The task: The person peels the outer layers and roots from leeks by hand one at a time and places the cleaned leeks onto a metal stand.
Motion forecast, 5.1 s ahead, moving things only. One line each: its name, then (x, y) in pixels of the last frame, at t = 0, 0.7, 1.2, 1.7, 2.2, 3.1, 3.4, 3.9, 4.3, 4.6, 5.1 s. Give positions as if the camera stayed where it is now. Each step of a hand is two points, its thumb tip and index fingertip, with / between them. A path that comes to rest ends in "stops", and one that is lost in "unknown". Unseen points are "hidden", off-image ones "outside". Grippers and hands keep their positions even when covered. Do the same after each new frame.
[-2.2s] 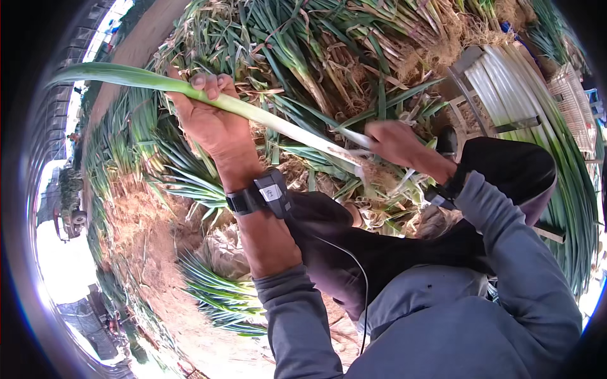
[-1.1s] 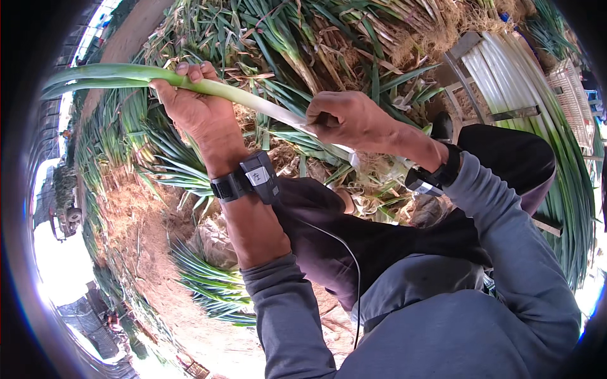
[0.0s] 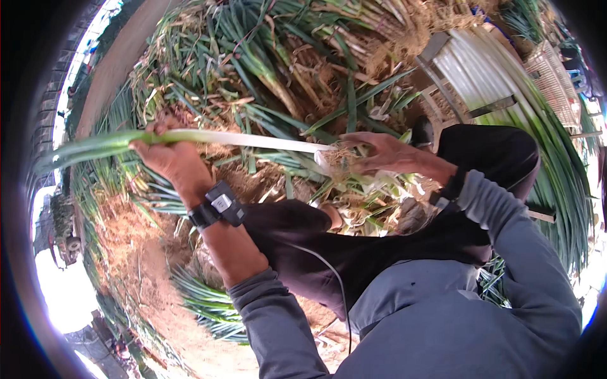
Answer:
long leek with white stalk and green leaves: (194, 135) (213, 138) (195, 94) outside (563, 48) (526, 112) (527, 112) hidden hidden hidden hidden
left hand: (125, 146)/(142, 130) (161, 145)/(161, 144) (154, 115)/(160, 104) (251, 43)/(273, 29) (318, 65)/(317, 66) (487, 56)/(491, 44) (488, 61)/(489, 57) (470, 65)/(467, 54) (239, 68)/(249, 59) (189, 121)/(202, 110) (185, 123)/(199, 110)
right hand: (355, 165)/(347, 143) (402, 186)/(399, 202) (327, 175)/(317, 163) outside (579, 73)/(578, 67) (536, 126)/(536, 118) (533, 129)/(533, 119) (545, 117)/(542, 109) (381, 39)/(379, 37) (301, 100)/(307, 98) (304, 105)/(313, 104)

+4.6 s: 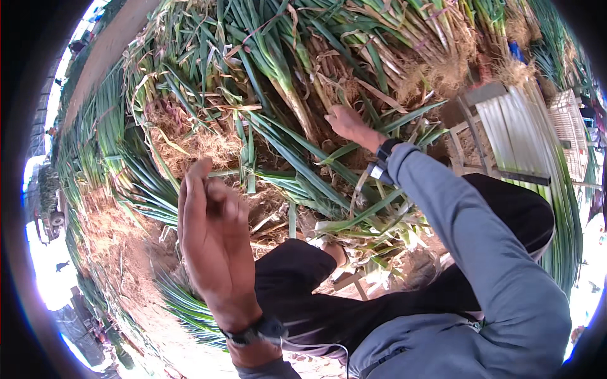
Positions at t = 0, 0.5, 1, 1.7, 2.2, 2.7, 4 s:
thick leek with fanned green leaves: (305, 66) (297, 59) (423, 143) (283, 345) (264, 200) (304, 233) (305, 195)
left hand: (186, 183)/(205, 161) (180, 192)/(201, 167) (221, 128)/(235, 113) (180, 108)/(213, 73) (181, 123)/(220, 78) (228, 113)/(260, 74) (262, 123)/(257, 75)
right hand: (322, 118)/(328, 116) (328, 129)/(335, 126) (387, 115)/(395, 126) (426, 214)/(430, 199) (275, 184)/(276, 145) (300, 199)/(311, 166) (289, 152)/(289, 115)

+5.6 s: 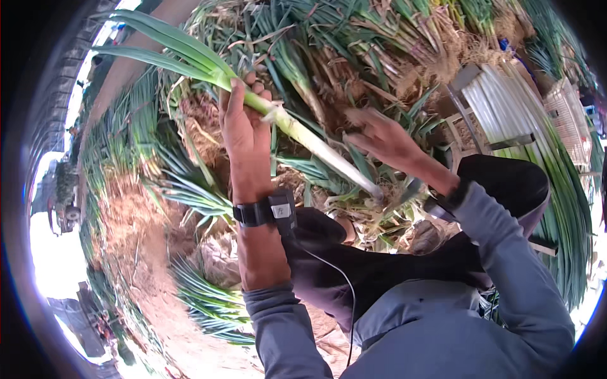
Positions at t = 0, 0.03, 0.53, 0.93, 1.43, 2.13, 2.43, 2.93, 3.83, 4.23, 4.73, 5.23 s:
thick leek with fanned green leaves: (266, 108) (269, 105) (241, 101) (233, 110) (239, 113) (220, 126) (233, 129) (224, 142) (218, 111) (228, 101) (237, 105) (241, 107)
left hand: (235, 82)/(241, 75) (236, 79)/(244, 72) (197, 80)/(205, 68) (192, 86)/(199, 77) (176, 105)/(192, 93) (163, 124)/(176, 115) (184, 128)/(191, 128) (168, 147)/(182, 140) (169, 112)/(194, 71) (184, 101)/(203, 68) (196, 101)/(219, 76) (193, 101)/(221, 65)
right hand: (351, 139)/(350, 112) (339, 134)/(338, 105) (367, 170)/(369, 163) (407, 195)/(406, 187) (378, 138)/(372, 135) (362, 164)/(355, 124) (334, 164)/(328, 156) (486, 154)/(476, 164) (292, 141)/(297, 139) (307, 141)/(304, 130) (291, 132)/(291, 124) (291, 119)/(291, 114)

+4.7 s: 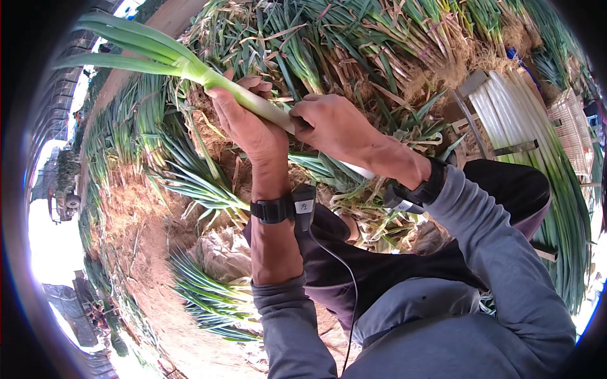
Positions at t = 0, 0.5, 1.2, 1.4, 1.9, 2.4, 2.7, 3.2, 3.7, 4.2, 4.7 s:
thick leek with fanned green leaves: (249, 99) (254, 101) (281, 89) (272, 90) (253, 106) (211, 124) (234, 130) (373, 69) (517, 121) (560, 152) (548, 135)
left hand: (209, 94)/(232, 71) (207, 93)/(236, 60) (233, 72)/(266, 46) (229, 72)/(256, 49) (202, 93)/(224, 64) (137, 129)/(157, 110) (200, 119)/(190, 116) (313, 65)/(316, 52) (426, 61)/(430, 63) (396, 97)/(399, 100) (391, 101)/(394, 103)
right hand: (300, 128)/(300, 121) (301, 116)/(301, 112) (321, 137)/(323, 139) (344, 139)/(353, 138) (405, 183)/(405, 182) (428, 180)/(428, 176) (369, 152)/(369, 134) (411, 77)/(380, 82) unknown

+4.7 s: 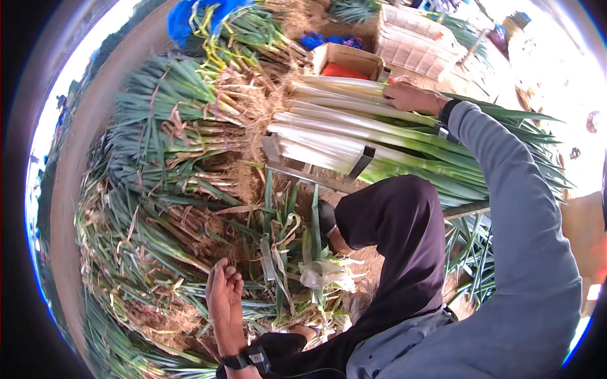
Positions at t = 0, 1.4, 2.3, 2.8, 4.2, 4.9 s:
leek with yellowish brown skin: hidden (183, 243) (155, 319) outside hidden hidden
leek with brown skin and drooping leaves: hidden hidden hidden (171, 259) (155, 291) (163, 295)
left hand: (217, 269)/(223, 261) (160, 353)/(159, 341) (138, 332)/(137, 321) outside/(196, 378) (157, 300)/(165, 294) (137, 297)/(134, 293)
right hand: (389, 100)/(393, 98) (231, 265)/(233, 256) (273, 304)/(254, 294) (236, 286)/(235, 275) (209, 291)/(199, 276) (300, 288)/(288, 279)

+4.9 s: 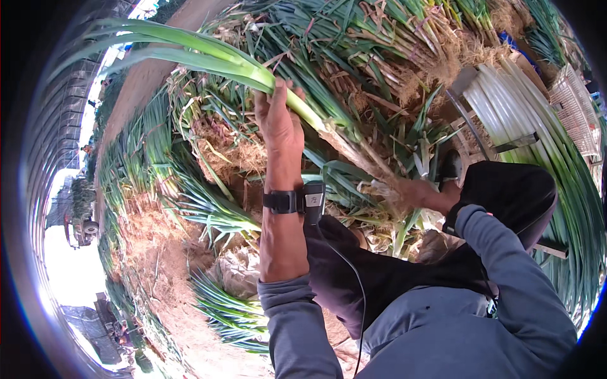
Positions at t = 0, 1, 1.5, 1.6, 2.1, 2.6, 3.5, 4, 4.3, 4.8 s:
leek with brown skin and drooping leaves: (296, 103) (241, 142) (214, 168) (209, 160) (244, 131) (258, 147) (285, 139) (268, 149) (274, 133) (277, 133)
left hand: (279, 79)/(274, 76) (194, 125)/(199, 116) (167, 165)/(170, 158) (163, 162)/(172, 148) (203, 126)/(217, 114) (212, 134)/(224, 127) (249, 108)/(264, 100) (230, 125)/(236, 120) (241, 117)/(250, 105) (239, 116)/(246, 101)
right hand: (396, 200)/(393, 186) (382, 192)/(374, 186) (371, 138)/(366, 132) (332, 131)/(324, 124) (288, 153)/(285, 142) (395, 203)/(393, 195) (269, 144)/(274, 131) (405, 171)/(408, 166) (294, 151)/(293, 137) (294, 148)/(297, 141)

